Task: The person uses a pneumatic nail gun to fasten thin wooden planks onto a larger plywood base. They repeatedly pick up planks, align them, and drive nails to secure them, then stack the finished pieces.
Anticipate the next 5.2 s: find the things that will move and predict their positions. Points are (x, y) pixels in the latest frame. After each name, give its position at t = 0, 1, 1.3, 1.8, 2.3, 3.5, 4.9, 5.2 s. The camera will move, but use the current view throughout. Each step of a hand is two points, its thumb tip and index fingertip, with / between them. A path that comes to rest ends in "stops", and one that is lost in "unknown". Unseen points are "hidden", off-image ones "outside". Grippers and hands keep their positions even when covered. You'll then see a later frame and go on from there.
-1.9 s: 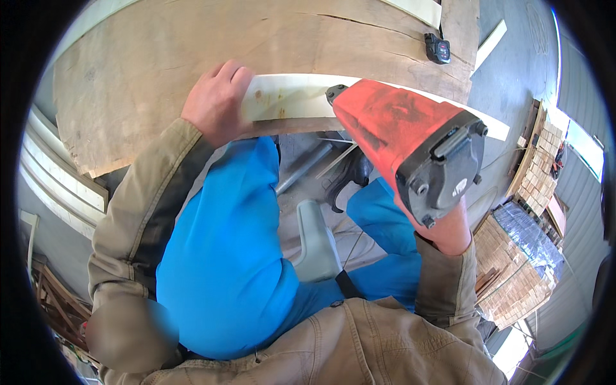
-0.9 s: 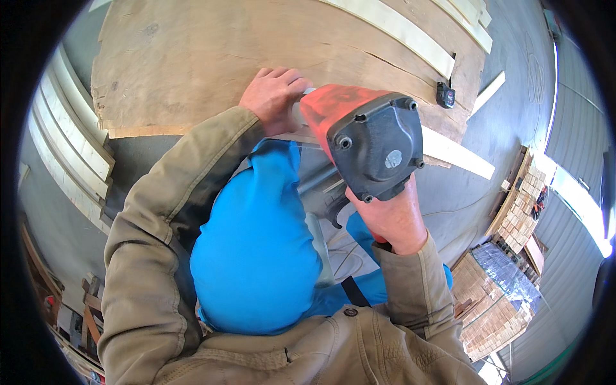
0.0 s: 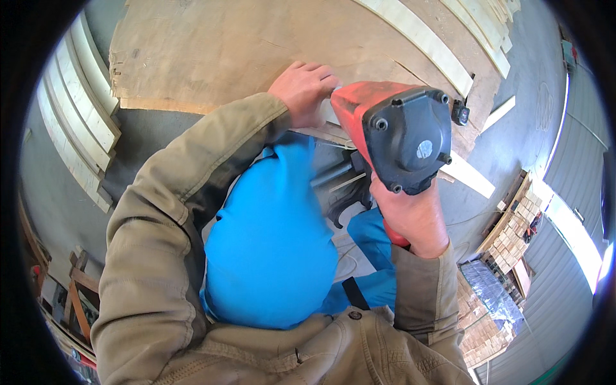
red pneumatic nail gun: (393, 133) (390, 165) (377, 173) (411, 192) (455, 192) (466, 190) (464, 200) (469, 205)
left hand: (320, 112)/(333, 90) (319, 111)/(337, 86) (325, 117)/(337, 85) (314, 114)/(329, 86) (308, 109)/(328, 83) (293, 104)/(313, 79) (299, 106)/(317, 78) (300, 107)/(320, 78)
right hand: (369, 184)/(384, 155) (376, 207)/(385, 187) (361, 211)/(370, 181) (390, 225)/(406, 196) (427, 217)/(440, 198) (439, 206)/(442, 193) (439, 214)/(444, 203) (444, 219)/(451, 207)

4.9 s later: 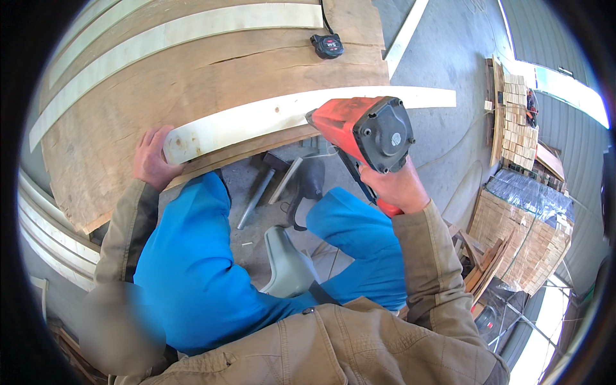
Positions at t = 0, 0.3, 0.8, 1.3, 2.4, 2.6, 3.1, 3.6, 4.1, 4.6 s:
red pneumatic nail gun: (364, 137) (375, 138) (416, 161) (394, 157) (352, 169) (348, 170) (344, 160) stops
curved laminated stack of pale planks: (298, 109) (298, 109) (298, 109) (298, 109) (320, 93) (324, 92) (315, 109) (332, 139) (342, 146) (322, 124)
left hand: (179, 160)/(172, 131) (178, 161)/(173, 130) (176, 161)/(170, 128) (172, 158)/(167, 126) (147, 169)/(146, 132) (137, 168)/(137, 126) (144, 192)/(177, 155) (286, 306)/(347, 315) (374, 333)/(417, 340) (320, 307)/(361, 313)
right hand: (361, 169)/(360, 153) (372, 170)/(372, 152) (419, 187)/(416, 178) (394, 178)/(396, 170) (343, 181)/(359, 165) (337, 182)/(355, 167) (395, 127)/(376, 123) (414, 139)/(395, 125) (427, 152)/(405, 134) (415, 134)/(398, 128)

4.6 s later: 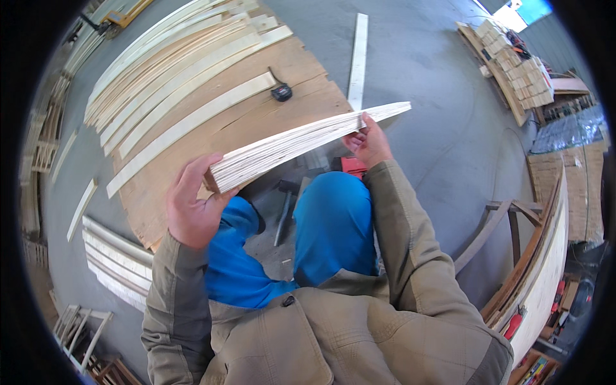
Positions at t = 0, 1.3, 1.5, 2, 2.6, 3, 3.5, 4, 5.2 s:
red pneumatic nail gun: (354, 167) (354, 167) (354, 167) (354, 167) (354, 167) (363, 179) (362, 183) (363, 179) (420, 86)
curved laminated stack of pale planks: (298, 141) (291, 128) (283, 132) stops
left hand: (229, 187)/(217, 157) (214, 191)/(210, 171) (207, 196)/(203, 177) (203, 194)/(196, 175) (202, 194)/(197, 171) (198, 196)/(194, 174) (194, 200)/(191, 177) (195, 199)/(190, 176) (191, 207)/(182, 197)
right hand: (365, 114)/(355, 119) (322, 98)/(324, 97) (302, 116)/(304, 114) (296, 131)/(301, 135) (365, 146)/(373, 139) (364, 199)/(375, 191) (351, 202)/(363, 195) (355, 200)/(365, 195) (417, 115)/(421, 104)

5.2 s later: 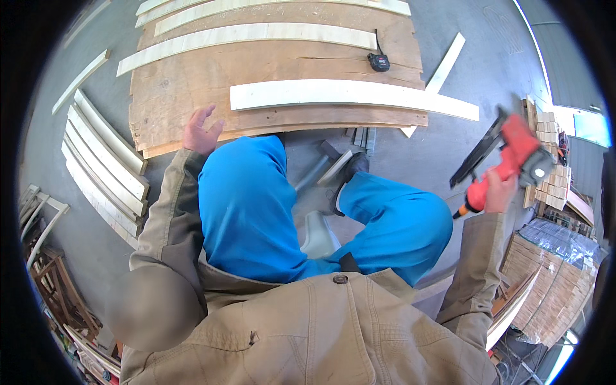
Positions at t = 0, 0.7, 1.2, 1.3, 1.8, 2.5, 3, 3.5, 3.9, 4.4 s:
red pneumatic nail gun: (510, 154) (323, 67) (240, 67) (228, 67) (197, 78) (180, 88) (163, 98) (176, 96) (162, 76) (314, 59)
left hand: (219, 124)/(213, 108) (228, 120)/(230, 104) (232, 125)/(242, 110) (232, 127)/(242, 110) (234, 130)/(244, 108) (235, 127)/(246, 108) (233, 127)/(245, 106) (233, 127)/(245, 106) (235, 128)/(243, 108) (225, 130)/(238, 107)
right hand: (490, 169)/(495, 162) (357, 112)/(357, 109) (279, 112)/(281, 109) (271, 108)/(276, 107) (257, 106)/(263, 104) (250, 109)/(256, 106) (260, 115)/(270, 118) (257, 119)/(263, 117) (324, 100)/(328, 98) (340, 109)/(343, 107)

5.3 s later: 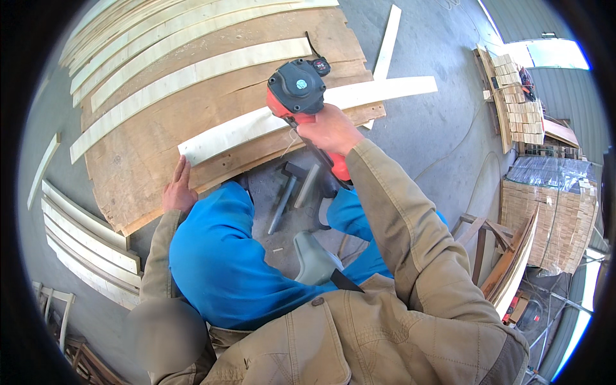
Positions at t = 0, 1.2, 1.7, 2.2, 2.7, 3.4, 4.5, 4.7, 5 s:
red pneumatic nail gun: (298, 100) (307, 108) (306, 109) (388, 97) (408, 152) (387, 148) (364, 173) (362, 172) (367, 167)
left hand: (188, 193)/(187, 161) (189, 190)/(189, 159) (188, 190)/(189, 160) (188, 189)/(189, 160) (186, 194)/(183, 164) (175, 197)/(171, 167) (182, 168)/(181, 142) (182, 170)/(181, 143) (189, 183)/(184, 148)
right hand: (302, 127)/(304, 119) (312, 139)/(313, 131) (311, 138)/(309, 131) (388, 119)/(388, 113) (406, 169)/(409, 167) (388, 164)/(396, 154) (354, 186)/(370, 170) (356, 186)/(370, 173) (364, 178)/(373, 171)

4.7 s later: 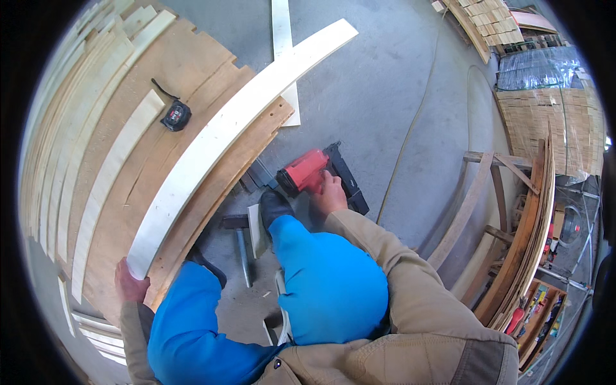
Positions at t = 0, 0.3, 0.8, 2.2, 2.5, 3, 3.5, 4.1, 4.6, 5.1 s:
red pneumatic nail gun: (318, 175) (314, 174) (337, 209) hidden hidden hidden hidden hidden hidden hidden
curved laminated stack of pale planks: (217, 137) (200, 151) (186, 161) (296, 136) (302, 119) (211, 67) (72, 235) (137, 339) (162, 331) (166, 336)
left hand: (144, 278)/(128, 259) (143, 307)/(125, 279) (152, 344)/(132, 297) (318, 363)/(276, 307) (326, 384)/(274, 321) outside/(228, 375) outside outside outside outside
right hand: (317, 195)/(327, 171) (317, 189)/(326, 173) (359, 172)/(364, 144) (298, 263)/(269, 248) (312, 272)/(271, 254) outside/(170, 356) unknown

